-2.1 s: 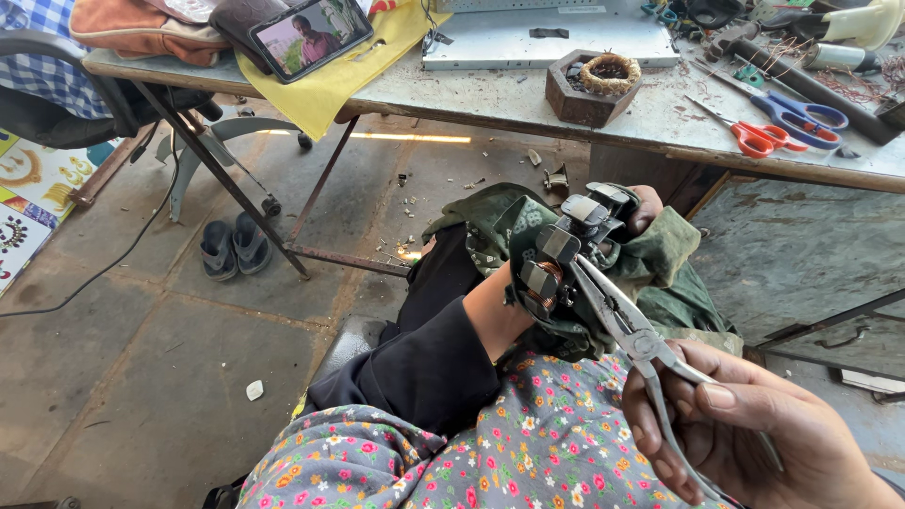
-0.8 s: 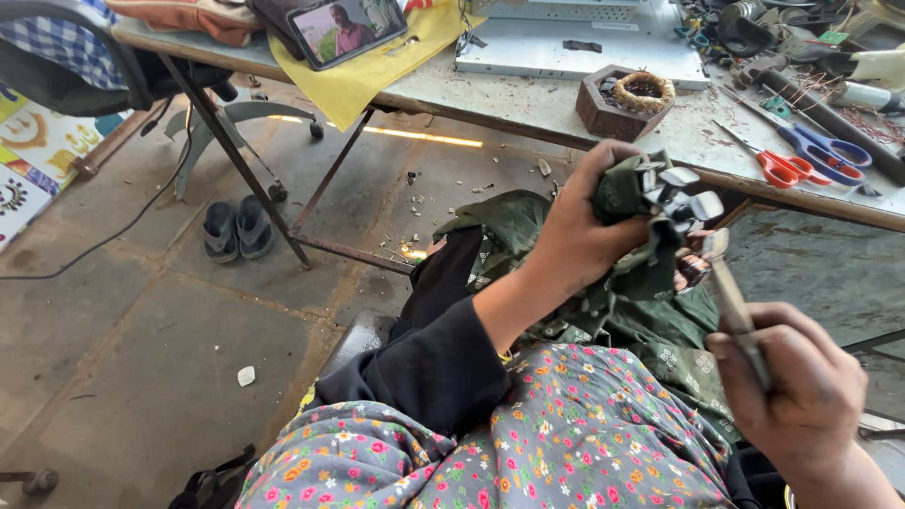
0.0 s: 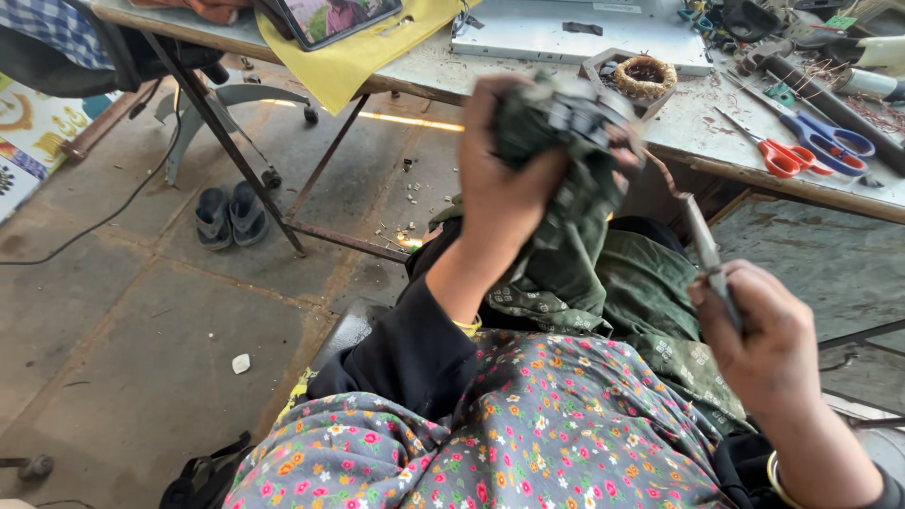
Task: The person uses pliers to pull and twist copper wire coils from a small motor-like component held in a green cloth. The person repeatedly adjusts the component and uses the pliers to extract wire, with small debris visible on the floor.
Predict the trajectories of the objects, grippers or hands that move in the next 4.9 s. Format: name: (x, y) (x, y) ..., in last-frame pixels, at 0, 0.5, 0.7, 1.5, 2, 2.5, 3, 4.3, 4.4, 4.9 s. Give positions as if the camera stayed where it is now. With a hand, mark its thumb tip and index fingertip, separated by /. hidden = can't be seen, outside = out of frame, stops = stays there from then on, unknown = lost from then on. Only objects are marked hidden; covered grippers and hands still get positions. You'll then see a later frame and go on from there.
needle-nose pliers: (710, 259) (792, 254) (807, 248) (825, 246) (817, 259) (820, 269) (788, 232) (735, 278) (735, 273) (725, 266)
motor stator with copper coils: (591, 127) (681, 208) (697, 218) (723, 234) (720, 229) (728, 242) (680, 200) (624, 173) (629, 180) (636, 197)
green patterned cloth: (566, 226) (631, 263) (636, 256) (655, 269) (655, 270) (662, 279) (634, 259) (574, 245) (578, 248) (581, 251)
copper wire strand: (662, 171) hidden hidden hidden hidden hidden hidden (613, 251) (628, 263) (644, 238)
left hand: (562, 159)/(535, 113) (634, 224)/(628, 161) (667, 237)/(651, 167) (678, 246)/(662, 176) (663, 218)/(684, 198) (671, 243)/(689, 211) (638, 220)/(634, 180) (587, 174)/(596, 141) (592, 180)/(596, 138) (601, 193)/(593, 154)
right hand: (700, 292)/(704, 302) (774, 304)/(752, 313) (795, 298)/(767, 314) (808, 297)/(774, 313) (790, 303)/(769, 319) (781, 301)/(783, 317) (774, 251)/(786, 276) (727, 308)/(769, 314) (728, 302)/(770, 313) (725, 286)/(757, 299)

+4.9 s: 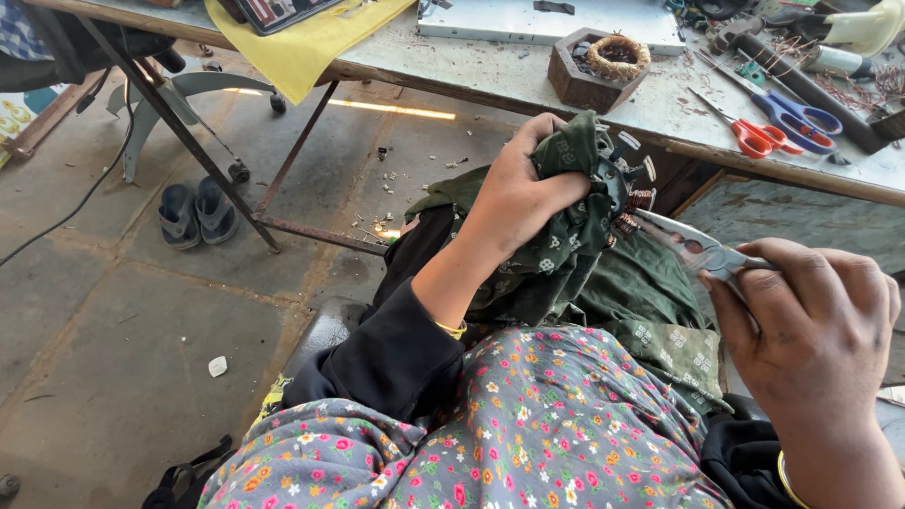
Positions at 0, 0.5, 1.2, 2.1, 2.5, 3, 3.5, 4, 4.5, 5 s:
needle-nose pliers: (711, 254) (697, 249) (695, 230) (661, 292) (800, 209) (658, 288) (747, 214) (693, 297) (633, 301) (633, 301)
motor stator with copper coils: (622, 184) (646, 199) (649, 211) (593, 148) (675, 221) (532, 119) (562, 122) (516, 96) (597, 151) (634, 209)
green patterned cloth: (566, 240) (588, 256) (588, 259) (552, 237) (606, 265) (510, 228) (535, 219) (516, 214) (552, 222) (582, 252)
copper wire strand: (629, 226) (699, 170) (717, 171) (639, 238) (751, 184) (601, 227) (689, 161) (639, 180) (717, 252) (657, 271)
left hand: (586, 179)/(579, 139) (596, 200)/(587, 149) (606, 215)/(602, 174) (566, 164)/(546, 114) (605, 203)/(591, 162) (513, 124)/(493, 94) (523, 142)/(509, 96) (481, 103)/(459, 85) (559, 163)/(549, 135) (601, 217)/(594, 183)
right hand: (710, 275)/(742, 288) (708, 285)/(674, 290) (698, 261)/(695, 281) (670, 326)/(677, 324) (787, 232)/(752, 257) (695, 323)/(687, 327) (759, 251)/(741, 266) (707, 329)/(707, 322) (678, 284)/(698, 243) (671, 338)/(654, 309)

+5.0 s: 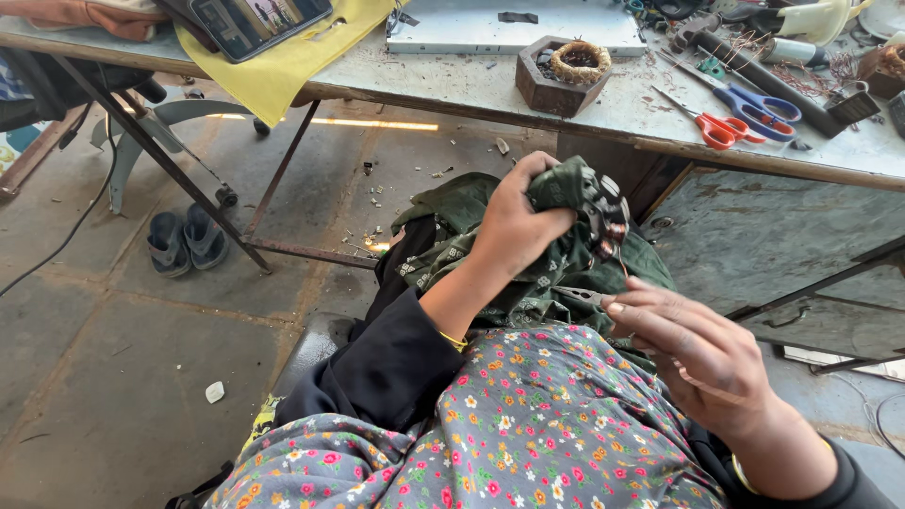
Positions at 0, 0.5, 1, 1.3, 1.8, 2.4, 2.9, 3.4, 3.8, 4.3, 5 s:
needle-nose pliers: (600, 298) (607, 296) (612, 295) (633, 276) (682, 232) (692, 229) (678, 249) (692, 238) (676, 249) (669, 223) (726, 200)
motor stator with copper coils: (605, 209) (525, 180) (597, 157) (595, 167) (599, 139) (620, 165) (626, 163) (620, 182) (608, 204) (595, 165) (614, 206)
green patterned cloth: (559, 254) (502, 246) (568, 229) (575, 238) (564, 218) (571, 228) (579, 229) (577, 236) (569, 253) (557, 237) (574, 259)
copper wire strand: (624, 269) hidden hidden hidden hidden (702, 151) (702, 174) (686, 166) (674, 160) (673, 167) (698, 170)
left hand: (574, 219)/(565, 187) (517, 190)/(521, 170) (561, 169)/(574, 173) (541, 169)/(553, 171) (562, 162)/(588, 158) (566, 162)/(566, 146) (586, 170)/(579, 152) (587, 184)/(578, 159) (584, 201)/(574, 165) (556, 175)/(544, 139) (585, 210)/(587, 151)
right hand: (643, 332)/(622, 306) (613, 293)/(620, 249) (643, 310)/(637, 292) (658, 308)/(649, 297) (707, 252)/(700, 230) (705, 272)/(716, 232) (678, 289)/(699, 245) (690, 264)/(713, 224) (682, 265)/(692, 226) (675, 248)/(678, 234) (717, 231)/(716, 229)

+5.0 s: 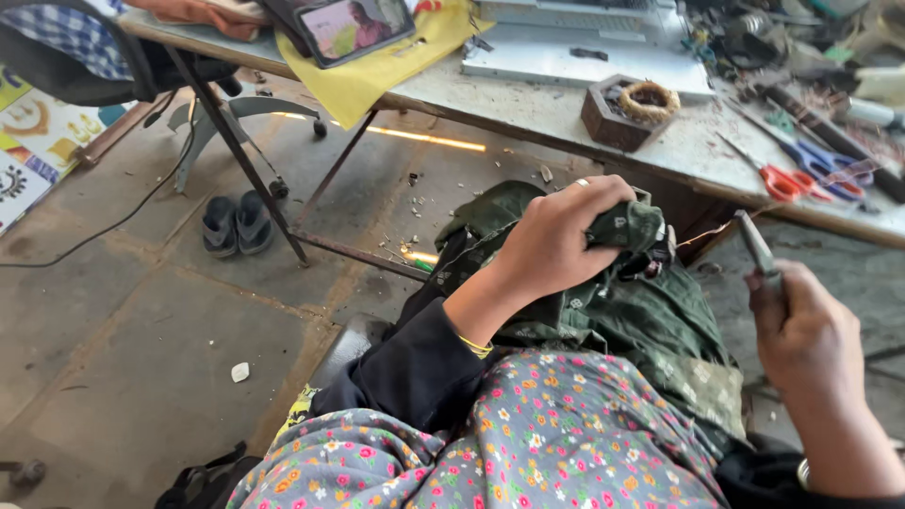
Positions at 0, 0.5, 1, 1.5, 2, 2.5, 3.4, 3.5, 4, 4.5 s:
needle-nose pliers: (761, 254) (758, 301) (764, 262) (893, 227) (735, 283) (680, 305) (697, 291) (695, 292) (697, 291) (680, 296)
motor stator with copper coils: (653, 245) (653, 255) (629, 198) (629, 217) (588, 159) (643, 223) (645, 223) (644, 224) (661, 243) (627, 218)
green patterned cloth: (608, 290) (608, 294) (584, 261) (583, 277) (554, 248) (587, 269) (600, 272) (598, 272) (610, 285) (585, 269)
copper wire strand: (735, 222) (794, 242) (735, 221) (741, 213) (739, 225) (736, 243) (713, 272) (712, 274) (732, 272) (689, 286)
left hand: (623, 245)/(634, 191) (606, 235)/(611, 194) (589, 200)/(581, 154) (581, 211)/(579, 169) (558, 171)/(541, 138) (608, 216)/(606, 172) (617, 223)/(607, 180) (610, 220)/(602, 178) (619, 237)/(622, 201) (599, 214)/(590, 179)
right hand: (749, 283)/(747, 281) (757, 313)/(756, 303) (745, 280)/(732, 293) (829, 275)/(806, 290) (738, 317)/(715, 293) (681, 334)/(655, 313) (687, 327)/(687, 329) (686, 326)/(690, 334) (692, 325)/(690, 319) (676, 333)/(698, 335)

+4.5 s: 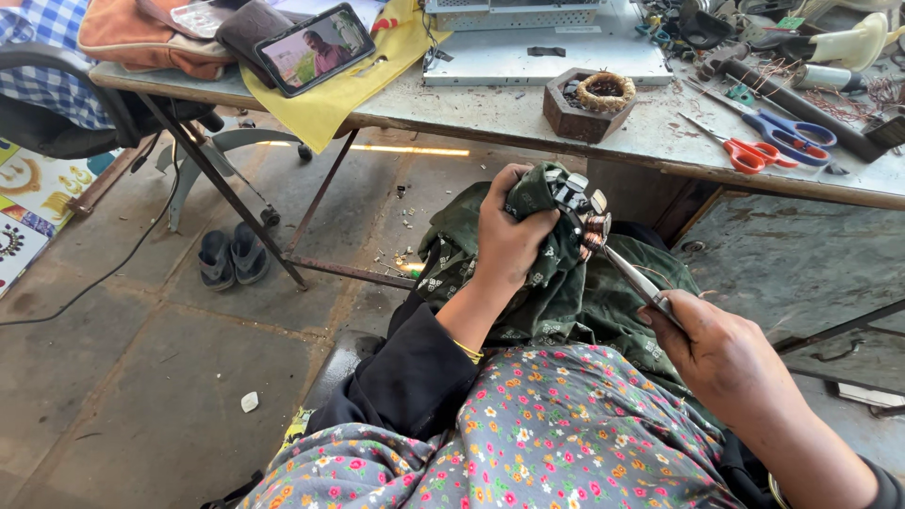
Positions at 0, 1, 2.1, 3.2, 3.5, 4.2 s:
needle-nose pliers: (643, 284) (688, 272) (699, 268) (648, 269) (638, 290) (642, 278)
motor stator with copper coils: (581, 215) (592, 221) (534, 190) (595, 231) (586, 218) (599, 212)
green patterned cloth: (549, 269) (553, 276) (512, 264) (550, 278) (545, 275) (551, 265)
copper wire strand: (651, 273) (707, 216) hidden (662, 224) (648, 245) hidden
left hand: (554, 214)/(540, 181) (550, 212)/(549, 175) (495, 185)/(484, 152) (563, 224)/(559, 187) (549, 216)/(536, 173) (568, 201)/(562, 162)
right hand: (643, 321)/(666, 320) (688, 315)/(691, 320) (706, 321)/(696, 313) (650, 308)/(652, 289) (639, 322)/(645, 311) (652, 315)/(649, 300)

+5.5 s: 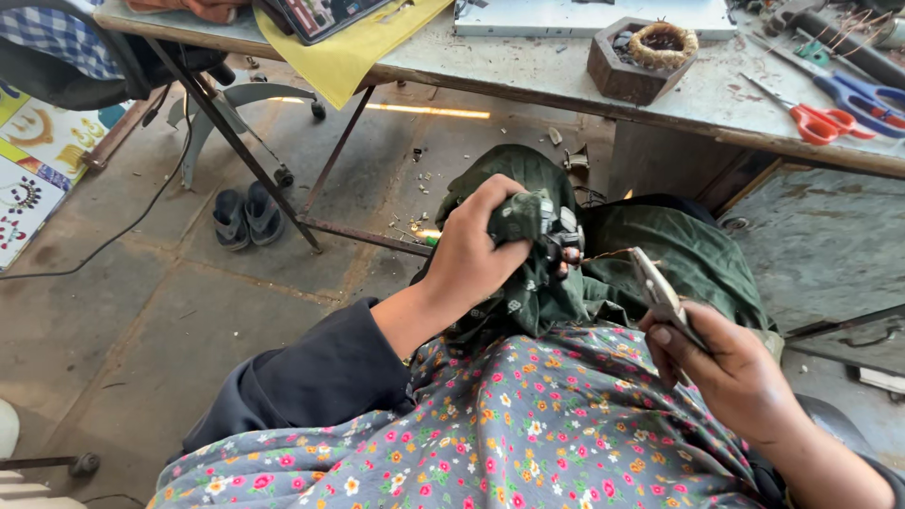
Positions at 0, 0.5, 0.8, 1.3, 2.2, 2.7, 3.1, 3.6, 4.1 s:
needle-nose pliers: (662, 297) (648, 306) (688, 279) (675, 262) (639, 310) (652, 316) (641, 321) (639, 324) (627, 310)
motor stator with copper coils: (560, 239) (535, 213) (549, 225) (579, 253) (566, 263) (571, 275) (578, 283) (574, 286) (573, 288)
green patterned cloth: (530, 283) (510, 275) (516, 279) (543, 292) (524, 299) (523, 308) (525, 314) stops
copper wire strand: (615, 254) (638, 276) (701, 250) (633, 245) (618, 222) (625, 239) (633, 251) (635, 257) hidden
left hand: (516, 235)/(513, 205) (508, 218)/(511, 192) (514, 224)/(521, 196) (532, 246)/(531, 208) (535, 257)/(535, 242) (541, 273)/(545, 259) (546, 281)/(540, 255) (545, 277)/(544, 261) (546, 293)/(542, 262)
right hand: (661, 333)/(644, 329) (652, 345)/(656, 329) (695, 309)/(698, 280) (666, 292)/(656, 297) (643, 341)/(621, 318) (647, 342)/(636, 315) (641, 343)/(624, 320) (641, 349)/(623, 321) (645, 338)/(638, 296)

